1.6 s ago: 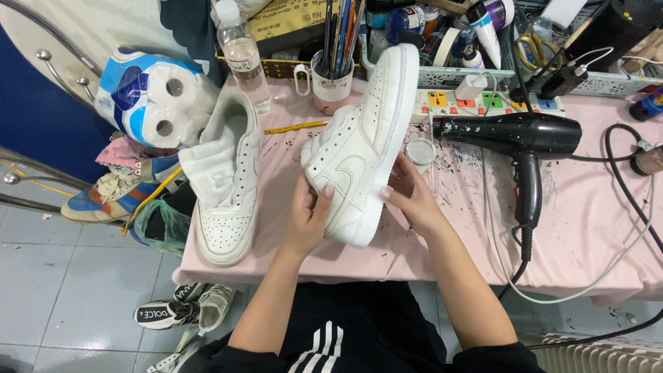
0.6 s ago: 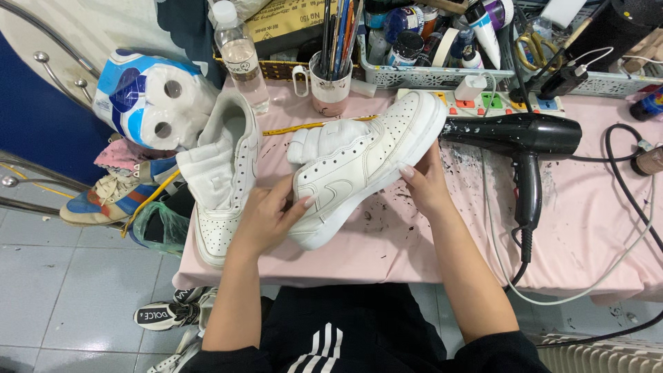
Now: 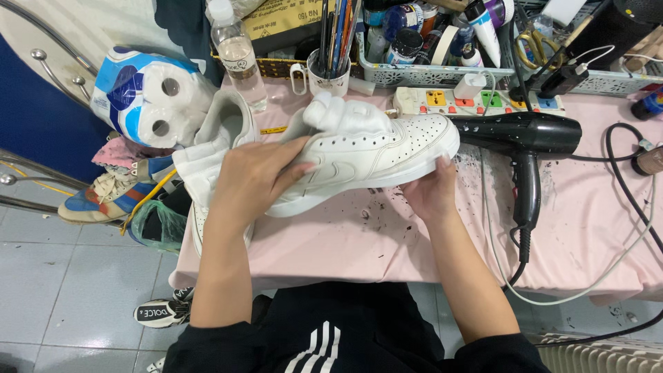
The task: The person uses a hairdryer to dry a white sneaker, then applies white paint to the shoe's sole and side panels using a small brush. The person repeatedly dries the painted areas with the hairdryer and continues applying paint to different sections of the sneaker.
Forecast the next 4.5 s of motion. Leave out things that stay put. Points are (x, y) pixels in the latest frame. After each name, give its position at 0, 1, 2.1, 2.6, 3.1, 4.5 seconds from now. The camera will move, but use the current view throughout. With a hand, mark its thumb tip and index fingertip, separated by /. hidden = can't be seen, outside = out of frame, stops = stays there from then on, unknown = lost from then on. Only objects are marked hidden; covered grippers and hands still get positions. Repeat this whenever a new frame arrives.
white sneaker: (352, 153) (362, 118) (343, 86) (328, 82) (323, 84) (313, 86)
thin silver paintbrush: hidden hidden (438, 137) (447, 133) (490, 154) (526, 147)
left hand: (316, 168)/(308, 138) (351, 140)/(352, 123) (314, 103)/(341, 84) (311, 103)/(328, 87) (315, 106)/(325, 91) (340, 109)/(306, 95)
right hand: (444, 156)/(416, 133) (453, 152)/(430, 130) (449, 155)/(454, 152) (452, 150)/(456, 138) (476, 144)/(481, 123) (524, 142)/(520, 146)

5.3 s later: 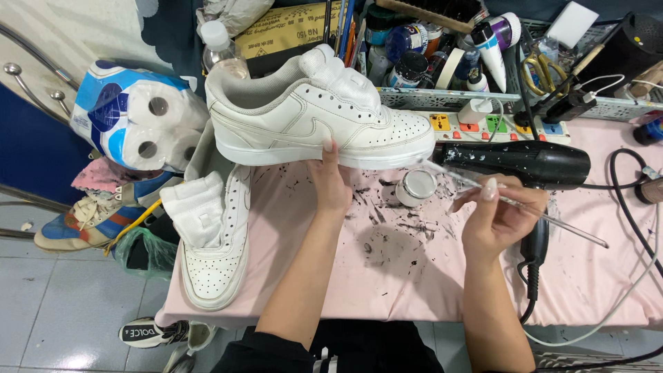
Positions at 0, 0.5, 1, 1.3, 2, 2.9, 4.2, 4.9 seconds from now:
white sneaker: (314, 114) (315, 114) (318, 118) (319, 119) (328, 124) stops
thin silver paintbrush: (512, 203) (500, 207) (471, 211) (505, 209) (457, 213) (446, 213) (444, 216) (490, 210)
left hand: (329, 144)/(309, 124) (336, 144)/(309, 130) (346, 147)/(325, 128) (343, 148)/(329, 131) (316, 159)/(328, 131) (314, 160)/(329, 130) (311, 166)/(330, 134) (309, 163)/(322, 130)
right hand: (487, 187)/(505, 187) (473, 191)/(489, 191) (445, 197)/(462, 197) (474, 188)/(493, 191) (433, 198)/(450, 201) (428, 196)/(440, 199) (421, 198)/(435, 198) (463, 187)/(479, 192)

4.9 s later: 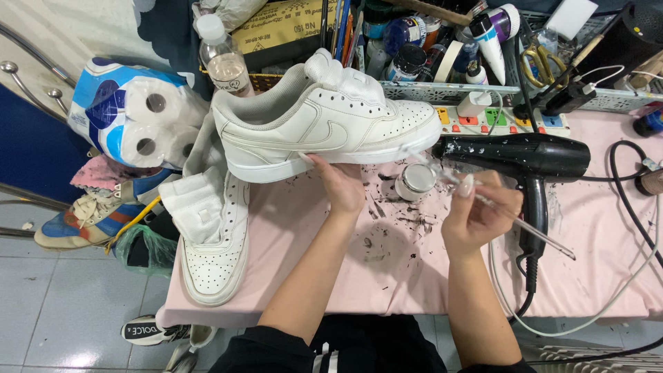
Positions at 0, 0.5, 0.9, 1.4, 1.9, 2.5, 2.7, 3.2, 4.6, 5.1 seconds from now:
thin silver paintbrush: (489, 203) (466, 213) (501, 209) (487, 215) (449, 213) (430, 206) (469, 210) (444, 210) (456, 217) (506, 214)
left hand: (308, 159)/(320, 126) (310, 159)/(323, 129) (310, 157)/(325, 128) (306, 157)/(319, 126) (306, 159)/(322, 125) (310, 158)/(325, 128) (310, 159)/(321, 129) (313, 164)/(330, 134) (308, 162)/(326, 131) (289, 155)/(306, 122)
right hand: (461, 181)/(478, 185) (435, 191)/(451, 194) (473, 181)/(489, 187) (458, 187)/(474, 194) (430, 195)/(443, 200) (407, 192)/(419, 189) (438, 186)/(454, 187) (418, 190)/(432, 191) (426, 188)/(436, 192) (482, 192)/(499, 197)

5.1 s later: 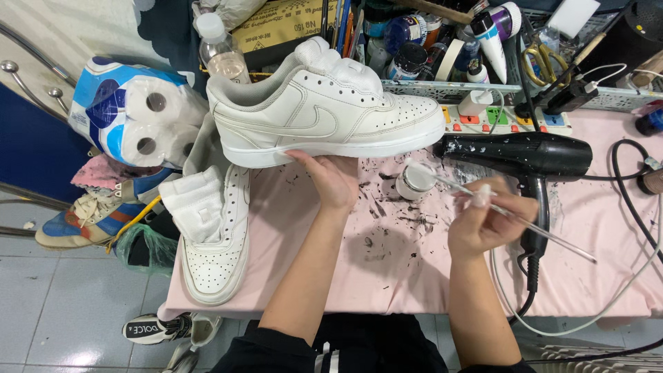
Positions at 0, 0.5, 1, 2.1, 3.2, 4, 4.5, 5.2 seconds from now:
white sneaker: (321, 108) (324, 105) (319, 105) (319, 108) (312, 109) (314, 107) (317, 107) (341, 104)
thin silver paintbrush: (506, 212) (524, 197) (524, 207) (491, 223) (529, 217) (514, 228) (527, 220) (572, 199)
left hand: (287, 154)/(305, 120) (286, 152)/(311, 115) (282, 153)/(309, 112) (277, 152)/(309, 111) (268, 154)/(301, 111) (272, 150)/(306, 110) (274, 149)/(303, 109) (289, 133)/(341, 110)
right hand: (482, 190)/(499, 195) (510, 174)/(519, 185) (506, 179)/(510, 189) (472, 197)/(487, 198) (518, 191)/(527, 199) (507, 204)/(517, 210) (516, 194)/(524, 203) (590, 201)/(586, 200)

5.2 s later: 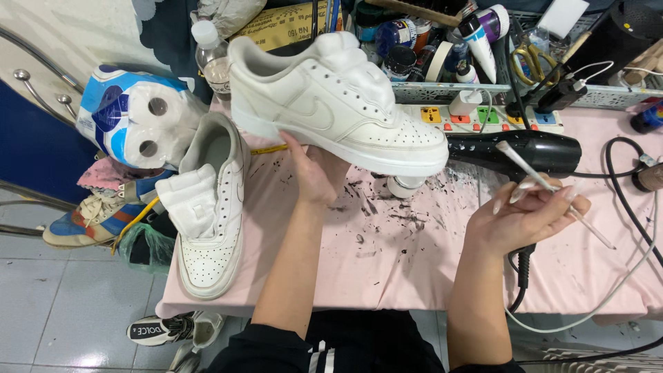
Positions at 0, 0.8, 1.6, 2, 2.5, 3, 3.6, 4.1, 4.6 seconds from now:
white sneaker: (331, 107) (360, 138) (375, 102) (382, 91) (393, 106) (376, 141) (396, 137) (370, 127) (356, 132)
thin silver paintbrush: (555, 194) (560, 187) (526, 179) (525, 177) (524, 164) (463, 130) (474, 106) (428, 100) (393, 110)
white mug of paintbrushes: hidden hidden (318, 106) (318, 106) (318, 106) (318, 106) (318, 101) (307, 104) (302, 105)
left hand: (282, 134)/(333, 113) (310, 138)/(344, 120) (335, 92)/(361, 86) (344, 77)/(382, 71) (352, 87)/(387, 87) (338, 117)/(373, 115) (334, 123)/(278, 82) (324, 109)/(273, 70) (348, 128)/(341, 87)
right hand: (571, 195)/(568, 195) (576, 185)/(568, 188) (543, 175)/(532, 173) (534, 170)/(530, 172) (534, 153)/(525, 155) (405, 129)/(450, 124) (418, 116)/(457, 126) (382, 104)/(416, 107) (364, 115)/(388, 114)

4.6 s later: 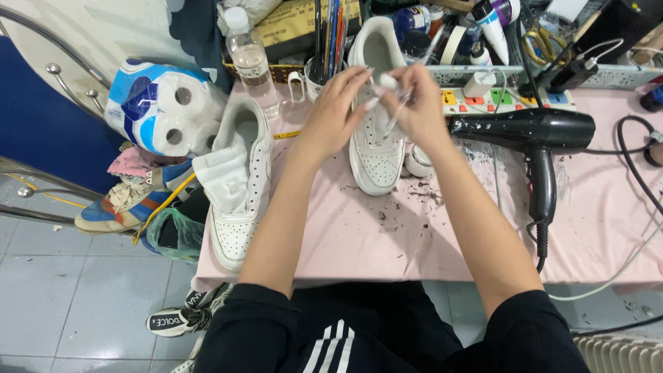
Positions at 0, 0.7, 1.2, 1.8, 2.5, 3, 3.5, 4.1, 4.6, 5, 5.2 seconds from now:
white sneaker: (376, 109) (391, 105) (388, 105) (384, 106) (385, 109) (408, 85) (386, 123) (362, 103) (358, 100) (455, 94) (446, 74)
thin silver paintbrush: (412, 85) (515, 146) (470, 152) (519, 154) (533, 152) (557, 152) (564, 148) (493, 148) (463, 159) (450, 187) (455, 175)
left hand: (368, 106)/(361, 65) (410, 113)/(407, 68) (413, 117)/(415, 70) (399, 128)/(394, 64) (417, 97)/(397, 91) (414, 59)/(395, 58) (309, 120)/(306, 110) (318, 132)/(348, 123) (315, 137)/(342, 126) (339, 117)/(381, 103) (327, 116)/(383, 96)
right hand: (384, 91)/(408, 89) (480, 129)/(470, 150) (447, 142)/(450, 151) (512, 134)/(502, 146) (534, 134)/(523, 148) (575, 140)/(554, 141) (578, 135)/(557, 138) (482, 145)/(478, 147) (408, 192)/(450, 164) (400, 189)/(439, 170) (405, 191)/(443, 171)

